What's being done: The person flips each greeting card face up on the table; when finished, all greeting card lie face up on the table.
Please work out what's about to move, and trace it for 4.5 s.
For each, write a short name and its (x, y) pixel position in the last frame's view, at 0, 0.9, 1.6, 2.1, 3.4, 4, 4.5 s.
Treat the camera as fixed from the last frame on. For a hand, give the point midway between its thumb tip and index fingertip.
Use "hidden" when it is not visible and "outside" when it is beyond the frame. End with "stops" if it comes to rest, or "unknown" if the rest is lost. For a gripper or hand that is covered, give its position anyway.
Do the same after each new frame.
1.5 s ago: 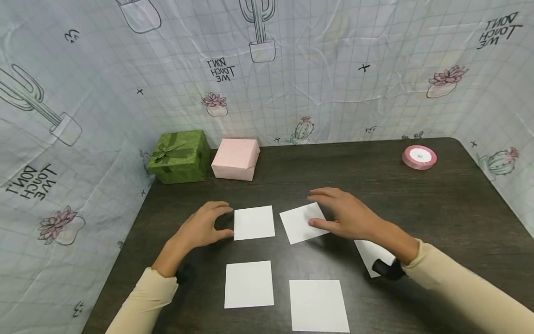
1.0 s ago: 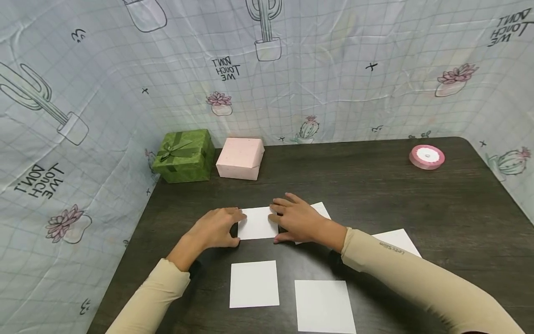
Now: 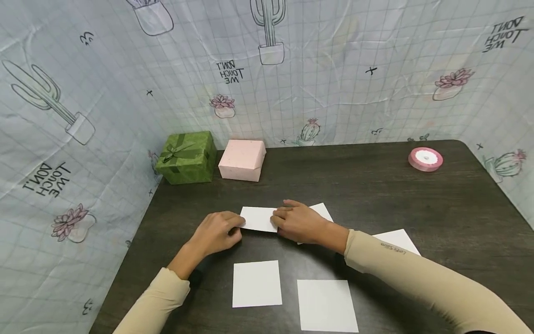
blue and white greeting card: (318, 213) (318, 213) (318, 213) (318, 213) (320, 225) (316, 224) (314, 225)
left hand: (251, 224) (252, 223) (250, 215) (247, 205) (311, 231) (307, 234) (311, 227)
right hand: (284, 224) (283, 226) (285, 214) (283, 212) (336, 219) (337, 221) (330, 217)

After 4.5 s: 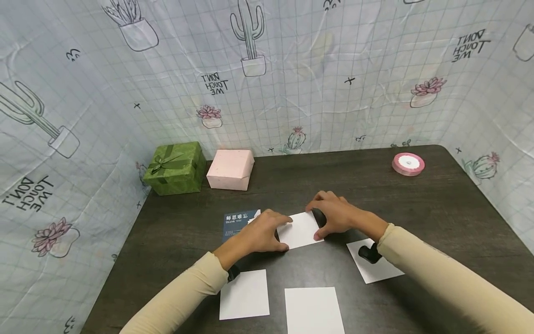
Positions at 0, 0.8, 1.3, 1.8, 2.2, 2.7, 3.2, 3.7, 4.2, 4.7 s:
blue and white greeting card: (299, 230) (301, 227) (300, 225) (299, 222) (299, 212) (298, 222) stops
left hand: (299, 233) (291, 225) (292, 224) (290, 219) (291, 212) (295, 224) (294, 224) (261, 254) (244, 294) (243, 290)
right hand: (318, 222) (323, 224) (328, 213) (328, 215) (323, 208) (319, 220) (322, 218) (309, 248) (275, 276) (272, 272)

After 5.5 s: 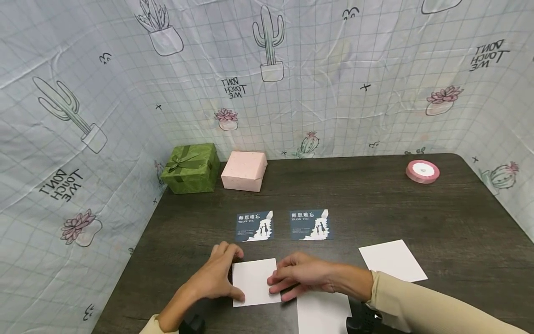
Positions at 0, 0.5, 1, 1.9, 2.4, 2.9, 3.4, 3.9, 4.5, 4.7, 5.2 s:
blue and white greeting card: (255, 282) (256, 276) (254, 269) (252, 276) stops
left hand: (253, 275) (248, 271) (244, 264) (248, 275) (246, 276) (274, 270) (308, 291) (308, 292) stops
right hand: (282, 275) (283, 269) (285, 263) (277, 274) (275, 275) (300, 261) (335, 288) (336, 296) (338, 299) (341, 304) (337, 305)

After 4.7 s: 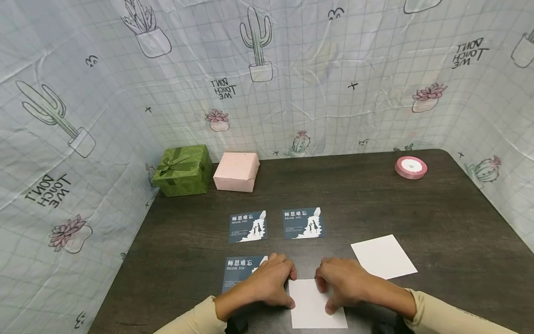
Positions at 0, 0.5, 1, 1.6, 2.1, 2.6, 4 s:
blue and white greeting card: (317, 303) (317, 303) (317, 303) (314, 291) (310, 279) (307, 273) (305, 275)
left hand: (302, 293) (302, 293) (302, 292) (302, 280) (302, 279) (298, 273) (299, 278)
right hand: (334, 300) (331, 301) (330, 303) (327, 291) (327, 266) (337, 273) (325, 271)

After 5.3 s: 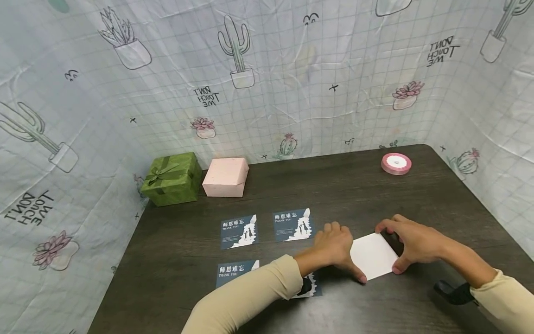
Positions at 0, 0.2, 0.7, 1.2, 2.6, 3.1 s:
blue and white greeting card: (373, 256) (373, 257) (374, 254) (372, 253) (366, 223) (350, 213)
left hand: (361, 260) (360, 260) (360, 255) (361, 249) (350, 223) (346, 220)
right hand: (390, 250) (390, 251) (393, 247) (395, 244) (391, 212) (373, 210)

